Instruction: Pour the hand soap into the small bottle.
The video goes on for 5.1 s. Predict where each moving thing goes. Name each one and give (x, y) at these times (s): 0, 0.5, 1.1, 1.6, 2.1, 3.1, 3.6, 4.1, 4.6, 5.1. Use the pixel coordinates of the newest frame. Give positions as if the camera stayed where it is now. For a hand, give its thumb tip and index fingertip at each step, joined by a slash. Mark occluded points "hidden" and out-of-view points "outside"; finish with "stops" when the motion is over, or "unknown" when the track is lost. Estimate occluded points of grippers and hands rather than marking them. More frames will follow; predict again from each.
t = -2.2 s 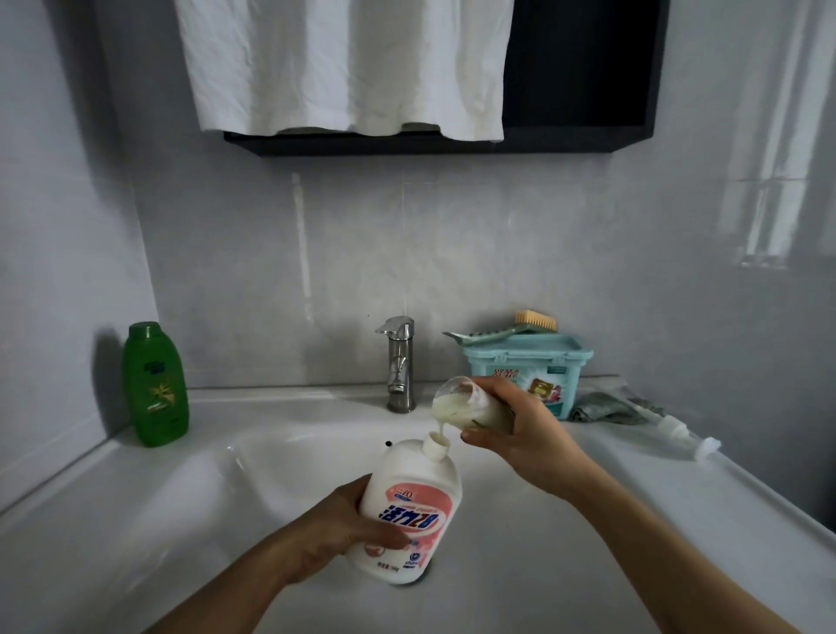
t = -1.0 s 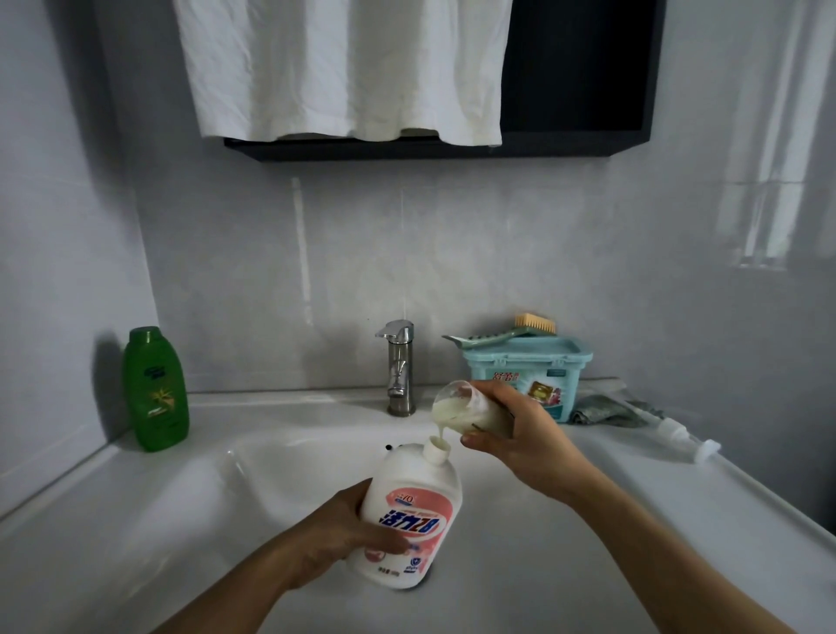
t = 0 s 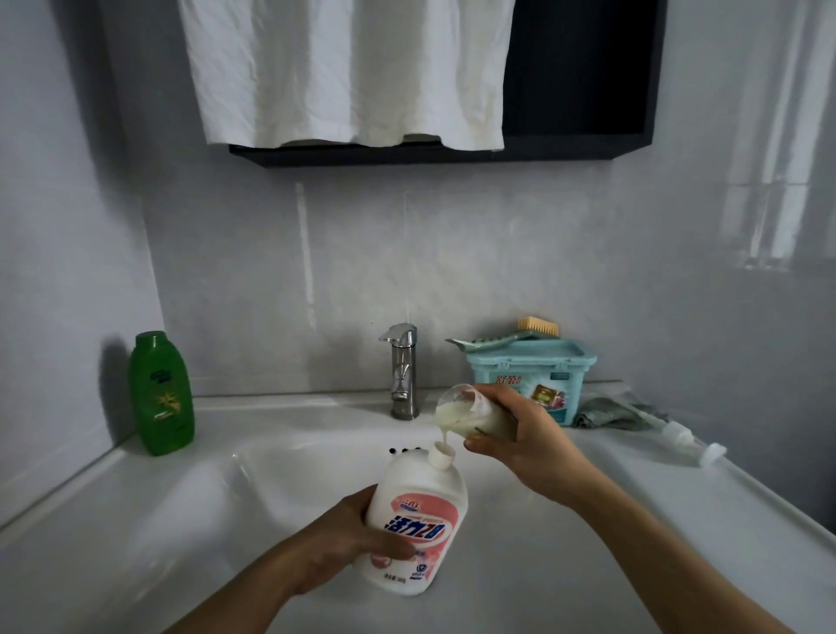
small clear cup of soap: (474, 413) (473, 413) (472, 413) (470, 416) (469, 418) (471, 417) (469, 418) (468, 420) (467, 421) (464, 426)
left hand: (416, 562)/(420, 509) (421, 557)/(422, 507) (419, 561)/(423, 503) (418, 562)/(424, 499) (421, 564)/(425, 492) (426, 556)/(427, 492) (421, 559)/(425, 497) (430, 564)/(431, 501) (428, 563)/(428, 494) (425, 563)/(426, 496)
right hand: (460, 439)/(464, 388) (460, 439)/(464, 388) (457, 440)/(462, 389) (457, 445)/(459, 394) (455, 448)/(456, 395) (457, 445)/(457, 393) (456, 446)/(457, 394) (454, 448)/(456, 396) (453, 450)/(453, 396) (452, 455)/(452, 401)

